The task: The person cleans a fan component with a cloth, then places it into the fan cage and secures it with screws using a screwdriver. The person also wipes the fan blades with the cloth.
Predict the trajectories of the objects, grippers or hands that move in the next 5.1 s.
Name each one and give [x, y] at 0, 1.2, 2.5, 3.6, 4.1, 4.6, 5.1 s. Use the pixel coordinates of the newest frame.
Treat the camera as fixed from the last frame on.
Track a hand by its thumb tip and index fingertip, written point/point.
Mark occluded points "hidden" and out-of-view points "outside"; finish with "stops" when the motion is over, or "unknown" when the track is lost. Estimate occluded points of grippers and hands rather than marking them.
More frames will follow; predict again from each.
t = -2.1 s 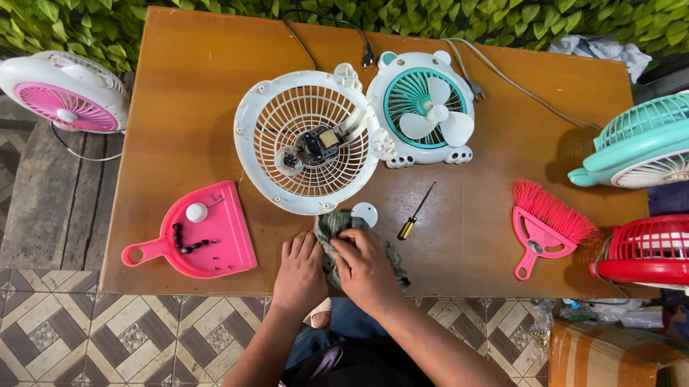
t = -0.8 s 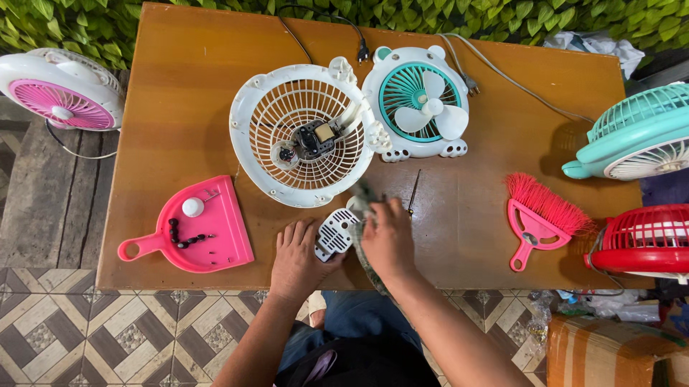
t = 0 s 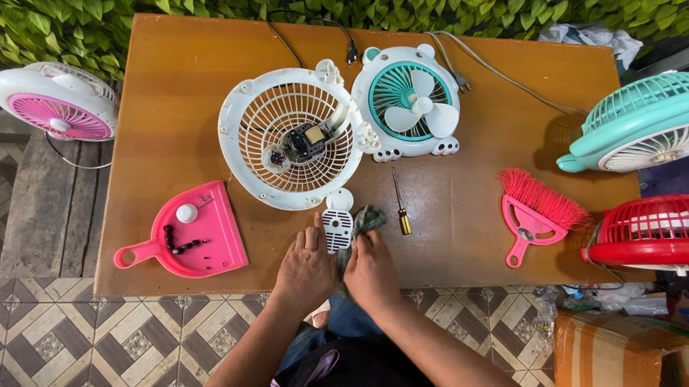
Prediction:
green checked cloth: [364, 226] [346, 229] [443, 247] [461, 186] stops
white slotted motor cover: [337, 226] [324, 241] [325, 243] [332, 237] [398, 233] [411, 224] [412, 232]
yellow-handled screwdriver: [402, 210] [402, 210] [402, 210] [407, 209] [413, 205] [420, 201] [420, 201]
white fan cage with motor: [293, 139] [293, 139] [293, 139] [293, 139] [293, 139] [297, 144] [306, 192]
left hand: [335, 259]/[314, 216] [315, 252]/[309, 221] [311, 246]/[306, 217] [342, 270]/[309, 215] [385, 250]/[388, 200] [347, 196]/[324, 155] [341, 239]/[339, 215]
right hand: [355, 248]/[357, 242] [351, 247]/[345, 236] [452, 230]/[453, 219] [413, 221]/[410, 204] [399, 253]/[391, 193] [417, 246]/[419, 196] [416, 253]/[419, 209]

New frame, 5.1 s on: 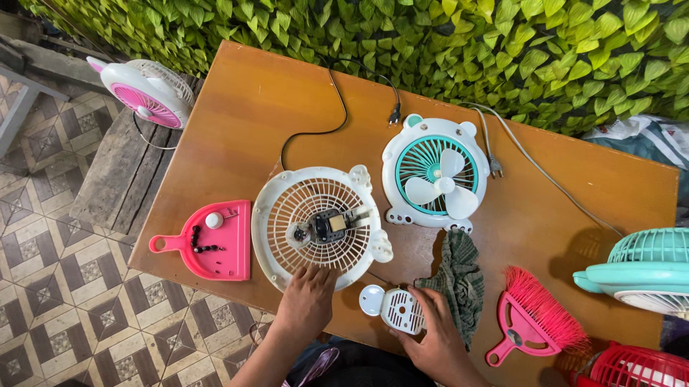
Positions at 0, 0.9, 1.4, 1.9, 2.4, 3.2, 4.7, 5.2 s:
white slotted motor cover: [397, 309] [406, 326] [433, 303] [449, 289] [436, 264] [369, 237] [329, 231] [329, 238]
white fan cage with motor: [317, 228] [315, 242] [311, 248] [310, 244] [316, 242] [308, 245] [317, 249] [318, 253]
left hand: [327, 292]/[334, 268] [352, 230]/[340, 220] [353, 226]/[333, 216] [347, 229]/[334, 217] [363, 231]/[333, 217] [350, 222]/[342, 219] [324, 248]/[309, 218] [334, 265]/[308, 221]
right hand: [393, 331]/[413, 288] [400, 351]/[422, 307] [423, 327]/[455, 286] [436, 309]/[470, 272] [423, 287]/[453, 242] [368, 269]/[364, 217] [349, 245]/[333, 205] [358, 239]/[355, 203]

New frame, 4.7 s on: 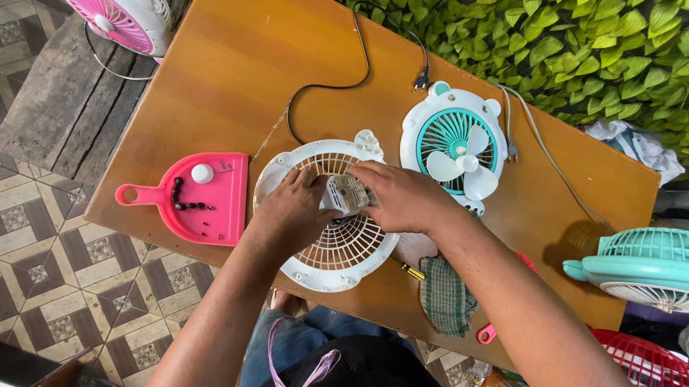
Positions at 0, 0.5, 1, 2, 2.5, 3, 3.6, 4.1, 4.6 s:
white slotted motor cover: [344, 197] [346, 205] [349, 212] [317, 210] [305, 212] [313, 211] stops
white fan cage with motor: [328, 215] [333, 219] [330, 216] [331, 219] [324, 229] [321, 232] [327, 229] stops
left hand: [338, 214]/[322, 181] [346, 233]/[322, 183] [348, 237]/[335, 186] [328, 234]/[293, 184] [317, 236]/[284, 192] [324, 234]/[294, 191] stops
right hand: [366, 214]/[351, 169] [377, 208]/[381, 170] [389, 208]/[393, 186] [406, 185]/[404, 172] [380, 205]/[369, 203] [374, 204]/[366, 206] [395, 204]/[399, 197] [369, 202]/[360, 183] [367, 199]/[362, 185]

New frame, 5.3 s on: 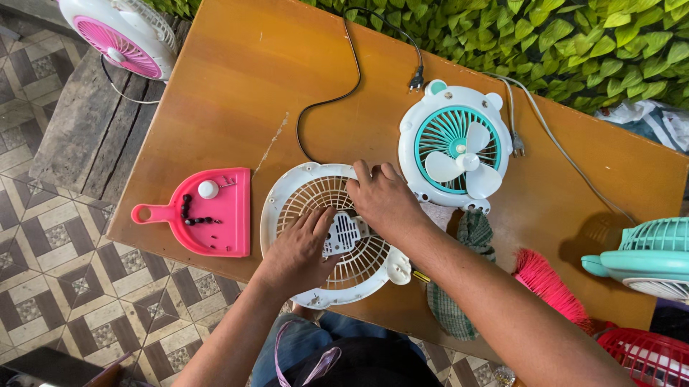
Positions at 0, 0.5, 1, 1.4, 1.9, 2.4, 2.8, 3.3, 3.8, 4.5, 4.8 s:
white slotted motor cover: [340, 233] [347, 242] [357, 243] [354, 233] [354, 232] [360, 227] [360, 225] [358, 227] [355, 231] stops
white fan cage with motor: [331, 235] [329, 236] [330, 237] [332, 233] [332, 233] [332, 233] [333, 232] [333, 238] [330, 245] stops
left hand: [335, 259]/[330, 208] [335, 262]/[344, 215] [343, 257]/[352, 220] [346, 255]/[348, 210] [345, 255]/[346, 206] [342, 247]/[350, 204] [336, 243]/[341, 217] [336, 241]/[337, 211] [333, 247]/[336, 221] [333, 253]/[334, 213] [333, 249]/[333, 209]
right hand: [368, 196]/[368, 191] [367, 196]/[366, 189] [360, 212]/[359, 186] [363, 194]/[367, 176] [438, 241]/[444, 227] [426, 269]/[430, 257] [404, 266]/[405, 250] [405, 264]/[405, 251] [391, 272]/[395, 259] stops

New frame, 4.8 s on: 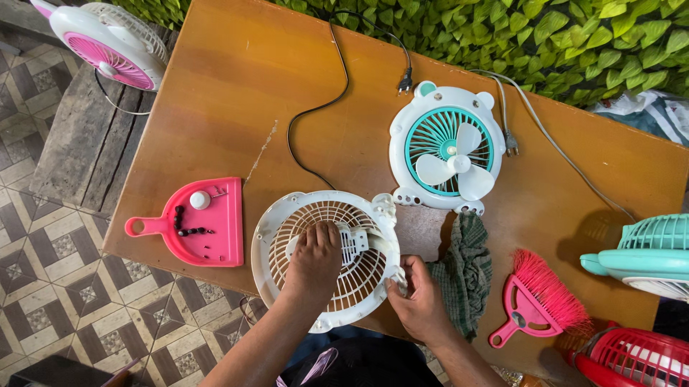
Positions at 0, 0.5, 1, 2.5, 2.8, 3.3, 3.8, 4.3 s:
white slotted motor cover: [348, 243] [345, 243] [346, 245] [325, 249] [327, 245] [324, 239] [316, 240] [314, 240]
white fan cage with motor: [326, 259] [324, 262] [325, 262] [323, 258] [324, 253] [323, 245] [311, 246] [311, 246]
left hand: [327, 260]/[325, 219] [325, 262]/[317, 225] [321, 266]/[317, 229] [298, 261]/[301, 250] [297, 256]/[298, 243] [298, 249]/[297, 234] [196, 209]/[199, 205] [215, 194]/[206, 198]
right hand: [386, 283]/[390, 269] [387, 282]/[389, 267] [389, 283]/[390, 268] [339, 269]/[339, 233] [343, 263]/[343, 229] [352, 254]/[339, 223] [331, 261]/[333, 224] [330, 262]/[329, 224]

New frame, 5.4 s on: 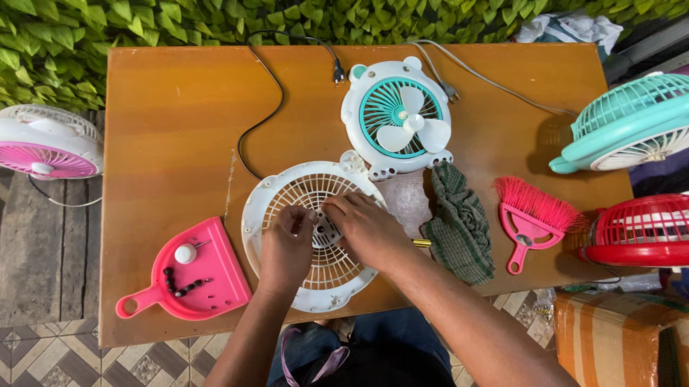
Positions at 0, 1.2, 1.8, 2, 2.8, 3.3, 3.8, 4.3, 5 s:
white slotted motor cover: [323, 231] [328, 222] [329, 217] stops
left hand: [312, 213]/[308, 213] [318, 210]/[318, 207] [340, 226]/[319, 200] [336, 226]/[316, 204] stops
right hand: [343, 243]/[329, 208] [339, 216]/[341, 207] [360, 192]/[361, 196] [351, 202]/[352, 205] [348, 208]/[349, 209] [358, 213]/[355, 218] [359, 212]/[355, 218] [360, 215]/[357, 218] [362, 212]/[361, 217]

